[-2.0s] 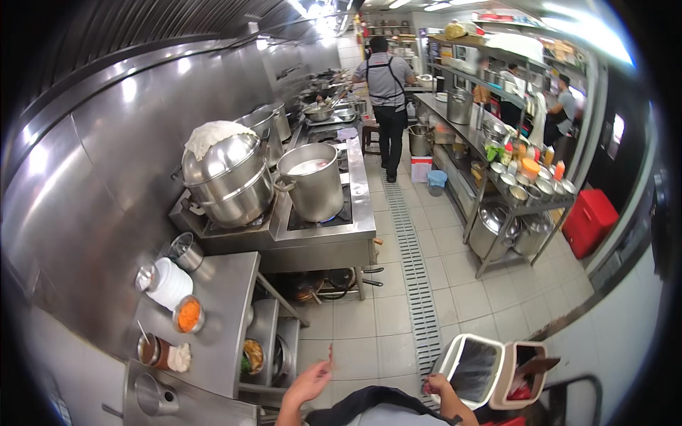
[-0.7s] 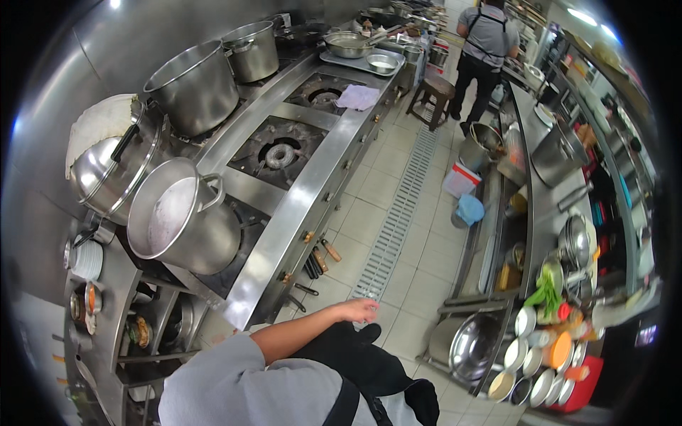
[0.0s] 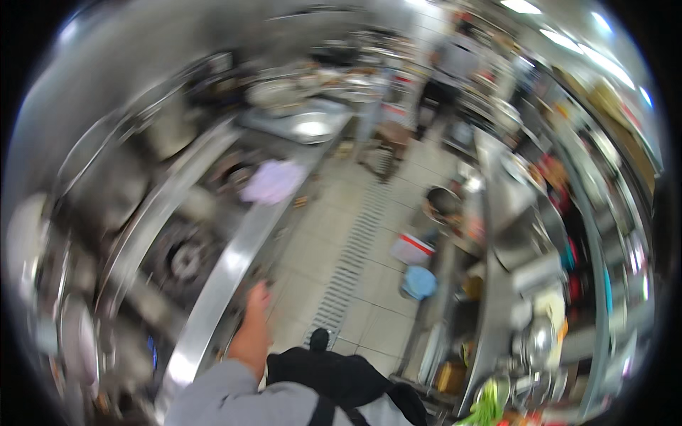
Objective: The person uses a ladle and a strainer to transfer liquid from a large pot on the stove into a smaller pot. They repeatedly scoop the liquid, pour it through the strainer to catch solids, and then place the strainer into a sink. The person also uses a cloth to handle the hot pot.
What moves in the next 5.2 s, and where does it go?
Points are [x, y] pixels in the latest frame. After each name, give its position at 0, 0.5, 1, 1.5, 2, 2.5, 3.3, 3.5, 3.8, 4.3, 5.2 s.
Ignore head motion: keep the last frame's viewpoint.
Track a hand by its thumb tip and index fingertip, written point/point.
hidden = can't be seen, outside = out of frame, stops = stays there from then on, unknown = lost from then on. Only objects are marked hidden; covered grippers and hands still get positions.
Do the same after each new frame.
purple cloth: [274, 182] [274, 182] [274, 182] [274, 182] [274, 182] [272, 182] [275, 424] outside outside hidden hidden
left hand: [264, 281]/[264, 285] [267, 279]/[260, 273] [272, 277]/[269, 280] [260, 282]/[258, 289] [300, 223]/[295, 220] [278, 200]/[276, 198] outside outside outside unknown
right hand: [389, 396]/[387, 396] [398, 351]/[397, 352] [423, 312]/[422, 314] [393, 265]/[392, 270] [339, 242]/[341, 248] [335, 244]/[339, 248] [337, 293]/[342, 295] [324, 318]/[329, 318] [270, 398]/[267, 395] outside outside

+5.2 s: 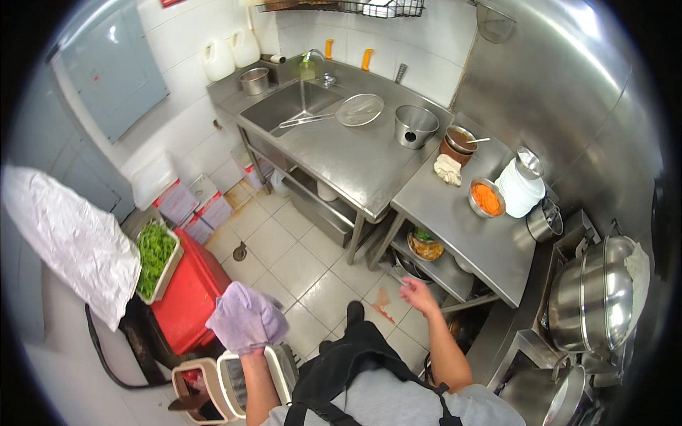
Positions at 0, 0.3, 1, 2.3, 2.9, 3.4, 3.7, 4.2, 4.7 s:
purple cloth: [247, 317] [257, 251] [330, 169] outside outside outside outside outside outside
cream cloth: [448, 169] [448, 169] [416, 225] outside outside hidden hidden [607, 379] [616, 344]
left hand: [223, 299]/[232, 296] [230, 246]/[245, 247] [323, 152]/[329, 164] outside unknown
right hand: [401, 288]/[401, 280] [443, 183]/[448, 176] [412, 239]/[420, 237] outside outside unknown

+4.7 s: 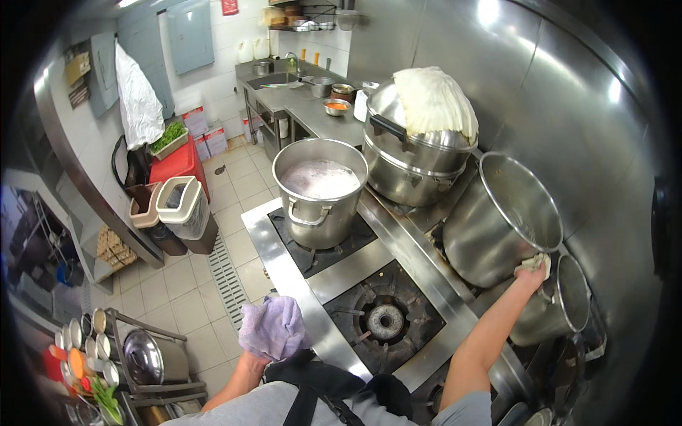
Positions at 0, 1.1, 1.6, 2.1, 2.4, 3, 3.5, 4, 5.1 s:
purple cloth: [272, 327] [372, 261] [421, 188] [410, 193] [393, 209] [373, 218] [364, 228] [362, 244] [284, 318]
cream cloth: [535, 264] [482, 298] [481, 328] [473, 347] [472, 364] [464, 372] [448, 380] [424, 391] [299, 350]
large steel stockpot of broth: [501, 220] [490, 238] [488, 253] [472, 263] [469, 279] [456, 287] [439, 294] [421, 301] [417, 294]
left hand: [260, 306]/[285, 308] [375, 231]/[377, 257] [441, 171]/[439, 180] [429, 205]/[423, 198] [418, 198]/[419, 206] [399, 212]/[399, 215] [376, 220]/[381, 222] [361, 234]/[371, 230] [303, 295]/[308, 291]
right hand: [540, 262]/[536, 258] [500, 298]/[498, 291] [500, 326]/[501, 318] [488, 342]/[487, 343] [485, 356]/[487, 357] [480, 364]/[481, 366] [458, 372]/[459, 376] [439, 385]/[440, 386] [307, 352]/[322, 356]

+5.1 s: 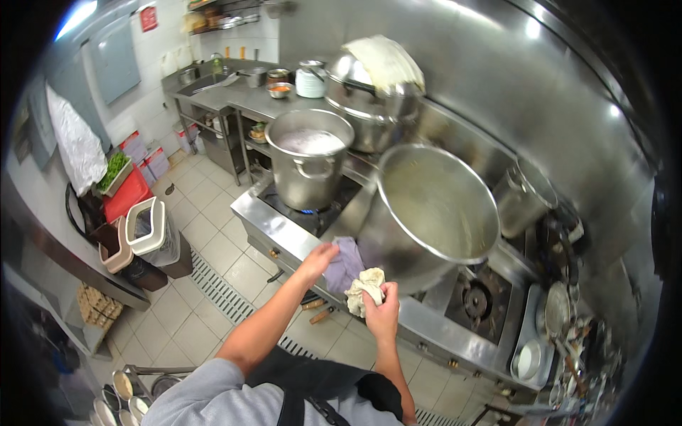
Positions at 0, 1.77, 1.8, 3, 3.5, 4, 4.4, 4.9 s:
cream cloth: [364, 290] hidden hidden [343, 257] stops
saucepan-shaped metal ladle: [256, 77] [256, 77] [256, 77] [230, 89] [173, 142] [131, 213] [113, 274] [164, 413]
long-handled mesh strainer: [229, 80] [229, 80] [229, 80] [229, 80] [262, 100] [208, 199] [198, 303] [300, 392]
left hand: [338, 247]/[335, 246] [170, 173]/[172, 176] [172, 165]/[174, 168] [213, 91]/[217, 89] [222, 102]/[224, 101] [202, 155]/[207, 157] [200, 224]/[206, 226] [236, 301]/[240, 299]
right hand: [368, 292]/[382, 290] [215, 113]/[217, 115] [218, 110]/[220, 112] [198, 90]/[207, 93] [162, 125]/[168, 132] [135, 174]/[139, 186] [119, 222]/[124, 239] [136, 350]/[148, 363]

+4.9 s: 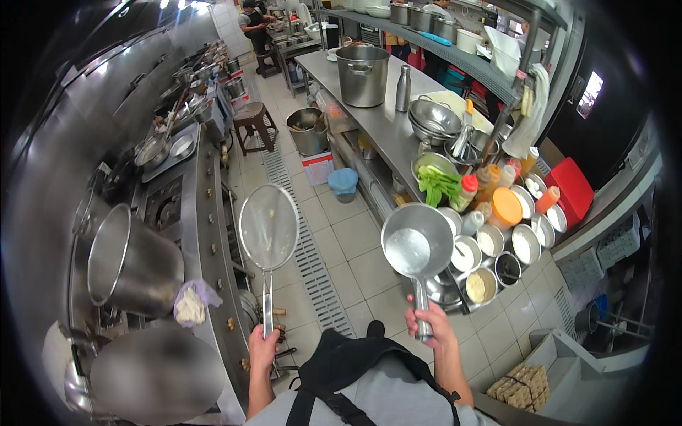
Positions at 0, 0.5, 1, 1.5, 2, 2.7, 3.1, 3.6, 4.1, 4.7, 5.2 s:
saucepan-shaped metal ladle: [417, 241] [366, 106] [361, 82] [318, 68] [318, 68] [318, 68] [318, 68] [318, 68] [318, 68] [394, 126] [259, 75]
long-handled mesh strainer: [269, 227] [243, 175] [237, 129] [220, 104] [176, 142] [134, 146] [102, 218] [104, 180] [125, 177] [128, 169] [130, 163]
smaller steel stockpot: [362, 75] [362, 75] [362, 75] [362, 75] [362, 75] [202, 141] [146, 187] [152, 194] stops
left hand: [279, 331]/[275, 331] [259, 245]/[257, 246] [244, 184]/[242, 185] [243, 149]/[240, 151] [224, 179]/[223, 184] [187, 201]/[182, 206] [192, 234]/[189, 239] [177, 203]/[171, 210] [141, 200]/[141, 200] [140, 178]/[141, 179] [150, 173]/[149, 173]
right hand: [419, 313]/[412, 299] [389, 155]/[385, 157] [390, 136]/[386, 141] [396, 65]/[396, 75] [376, 68]/[379, 72] [191, 110]/[192, 113] [153, 159]/[155, 159] [160, 151]/[161, 158] [312, 90]/[315, 89] [412, 150]/[430, 141] [302, 105]/[305, 108]

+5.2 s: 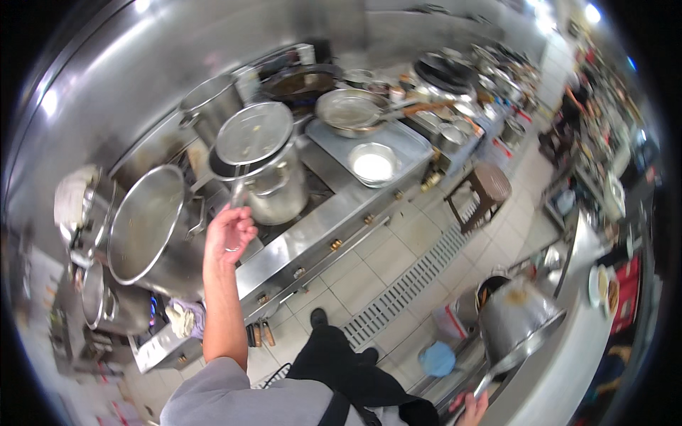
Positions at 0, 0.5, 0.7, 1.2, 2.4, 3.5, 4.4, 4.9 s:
saucepan-shaped metal ladle: [517, 319] [122, 153] [130, 217] [151, 257] [112, 214] [201, 93] [219, 86] [220, 84]
long-handled mesh strainer: [255, 133] [236, 155] [226, 147] [228, 156] [220, 132] [210, 143] [215, 138] [214, 137]
left hand: [238, 208]/[245, 196] [259, 212]/[265, 203] [258, 204]/[267, 195] [245, 191]/[258, 178] [240, 202]/[252, 191] [225, 215]/[230, 209] stops
right hand: [466, 398]/[471, 388] [210, 172]/[212, 153] [176, 198]/[178, 190] [181, 239]/[189, 235] [146, 183]/[145, 204] [282, 85]/[276, 99] [300, 82]/[298, 91] [302, 88]/[303, 92]

